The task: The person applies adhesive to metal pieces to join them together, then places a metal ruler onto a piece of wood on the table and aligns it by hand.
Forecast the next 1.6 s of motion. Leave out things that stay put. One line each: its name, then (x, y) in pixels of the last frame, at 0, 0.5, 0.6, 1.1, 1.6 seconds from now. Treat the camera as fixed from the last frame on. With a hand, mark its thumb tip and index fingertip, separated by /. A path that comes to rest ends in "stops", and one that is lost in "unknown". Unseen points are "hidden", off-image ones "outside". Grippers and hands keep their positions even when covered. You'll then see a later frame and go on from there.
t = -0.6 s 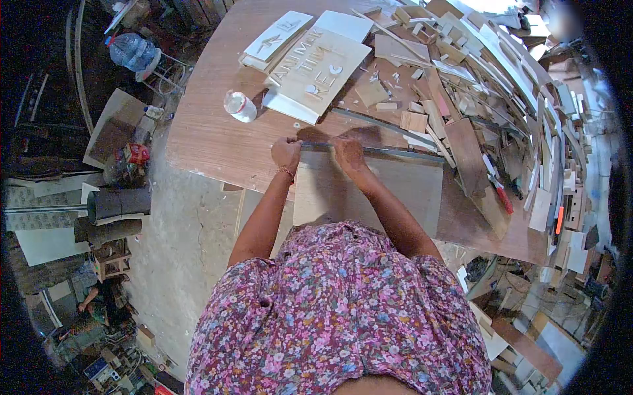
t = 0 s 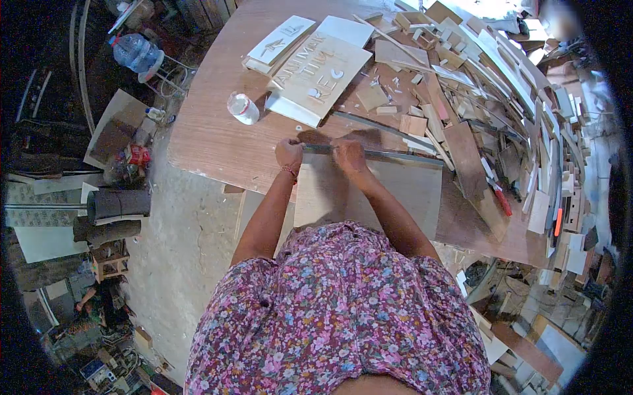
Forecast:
left hand: (304, 144)/(297, 142) (304, 143)/(301, 142) (304, 143)/(301, 142) (329, 148)/(332, 141) (338, 152)/(338, 147)
right hand: (335, 149)/(333, 142) (351, 147)/(348, 143) (351, 148)/(348, 146) (349, 147)/(349, 146) (369, 155)/(366, 151)

